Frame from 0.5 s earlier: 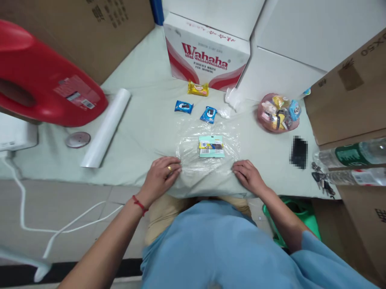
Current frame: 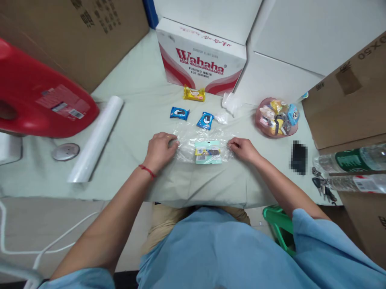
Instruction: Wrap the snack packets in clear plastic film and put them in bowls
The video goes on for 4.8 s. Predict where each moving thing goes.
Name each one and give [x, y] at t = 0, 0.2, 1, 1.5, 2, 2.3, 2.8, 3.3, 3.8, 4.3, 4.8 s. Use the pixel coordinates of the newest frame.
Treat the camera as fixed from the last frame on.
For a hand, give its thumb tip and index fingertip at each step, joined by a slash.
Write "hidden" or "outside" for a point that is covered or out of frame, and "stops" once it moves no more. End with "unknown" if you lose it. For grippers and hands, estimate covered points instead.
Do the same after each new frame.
mint green snack packet: [208, 153] [208, 153] [209, 155] [210, 171] [212, 169] [211, 169] [195, 172] [195, 169] [194, 169] [196, 169] [202, 171]
clear plastic film sheet: [203, 147] [202, 147] [202, 148] [201, 157] [201, 156] [200, 161] [198, 167] [195, 165] [196, 165] [196, 165] [206, 168]
left hand: [177, 142]/[177, 140] [157, 137]/[157, 132] [194, 165]/[199, 162] [204, 167]/[208, 156] [204, 167]/[206, 164] [205, 167]/[206, 168] [189, 171]/[195, 170] [179, 160]/[163, 149] [179, 158]/[173, 152] [186, 163]/[169, 151] [203, 182]/[210, 175]
right hand: [230, 146]/[228, 147] [233, 139]/[232, 139] [208, 147]/[207, 147] [206, 157]/[207, 160] [203, 150]/[206, 146] [207, 153]/[210, 156] [199, 180]/[192, 169] [198, 178]/[189, 171] [198, 179]/[188, 170] [200, 179]/[188, 171] [208, 192]/[200, 184]

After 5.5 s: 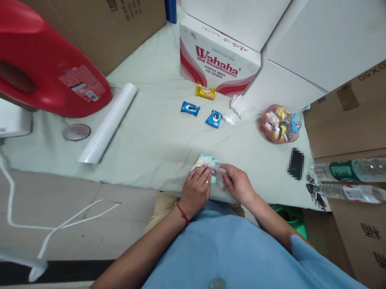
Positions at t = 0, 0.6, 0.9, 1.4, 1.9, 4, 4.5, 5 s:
mint green snack packet: [208, 168] [199, 162] [198, 163] [287, 124] [280, 122] [286, 121] stops
clear plastic film sheet: [212, 169] [199, 162] [198, 163] [287, 124] [280, 122] [286, 121] stops
left hand: [207, 183]/[216, 171] [209, 199]/[218, 191] [208, 197]/[213, 194] [194, 179]/[198, 175] [192, 180]/[198, 175] unknown
right hand: [224, 173]/[219, 169] [183, 169]/[196, 151] [191, 171]/[194, 155] [293, 122]/[293, 116] [292, 117]/[288, 116] [266, 181]/[265, 166] [265, 173]/[264, 169] [229, 120]/[229, 118]

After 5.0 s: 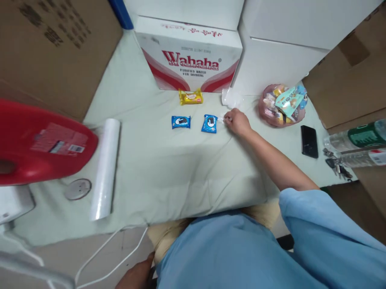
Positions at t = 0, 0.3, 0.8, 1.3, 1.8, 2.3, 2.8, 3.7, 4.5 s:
clear plastic film sheet: [223, 120] [229, 139] [236, 158] [227, 154] [226, 164] [216, 148] [222, 155] [218, 154] [233, 143]
right hand: [227, 119]/[225, 117] [234, 138]/[235, 138] [239, 161]/[239, 161] [238, 161]/[238, 161] [232, 160]/[232, 159] [221, 149]/[224, 150] [227, 153]/[228, 155] [239, 155]/[240, 155] [274, 153]/[276, 154]

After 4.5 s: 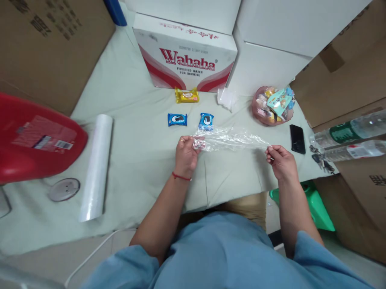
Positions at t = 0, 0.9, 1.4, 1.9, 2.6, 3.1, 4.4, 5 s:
clear plastic film sheet: [229, 139] [217, 139] [210, 140] [227, 145] [218, 157] [213, 166] [219, 157] [217, 158]
left hand: [195, 135]/[189, 140] [189, 131]/[191, 137] [214, 145]/[206, 150] [204, 144]/[195, 148] [206, 158]/[194, 163] [183, 171]/[180, 176] [203, 171]/[195, 171] [197, 176]/[187, 178]
right hand: [267, 147]/[269, 149] [231, 149]/[231, 151] [216, 149]/[220, 152] [251, 141]/[249, 146] [228, 146]/[226, 145] [226, 135]/[227, 141] [237, 130]/[237, 136] [239, 129]/[239, 136]

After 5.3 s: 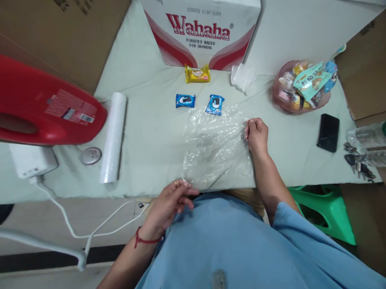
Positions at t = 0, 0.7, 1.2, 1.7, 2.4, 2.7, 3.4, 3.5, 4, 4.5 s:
clear plastic film sheet: [218, 148] [232, 147] [219, 145] [214, 146] [221, 145] [218, 146] [220, 145] [218, 144] [218, 146] [216, 149]
left hand: [191, 182]/[186, 187] [251, 163]/[238, 152] [191, 141]/[190, 141] [185, 143]/[186, 142] [194, 151]/[185, 158] [187, 157]/[192, 151] [182, 154]/[191, 138] [182, 149]/[190, 137] [194, 138]/[195, 125] unknown
right hand: [249, 116]/[248, 124] [243, 120]/[242, 127] [247, 117]/[246, 124] [245, 120]/[244, 126] [242, 119]/[245, 121] [254, 121]/[255, 115] [202, 174]/[193, 164] [188, 182]/[181, 169] [182, 192]/[176, 181] [197, 84]/[194, 72]

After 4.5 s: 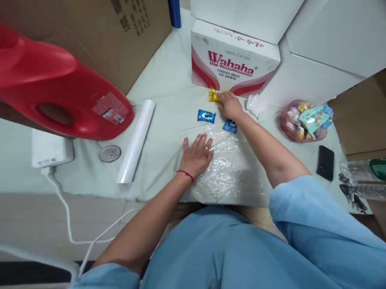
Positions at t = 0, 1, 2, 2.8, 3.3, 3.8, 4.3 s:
clear plastic film sheet: [231, 164] [226, 168] [229, 165] [225, 149] [221, 149] [223, 150] [227, 155]
yellow snack packet: [217, 96] [222, 155] [226, 155] [226, 155] [226, 155] [226, 155] [221, 155]
right hand: [219, 105]/[217, 95] [227, 163]/[220, 150] [247, 192]/[244, 178] [247, 149]/[246, 151] [229, 134]/[224, 128] [223, 135]/[221, 134] [221, 169]/[213, 162]

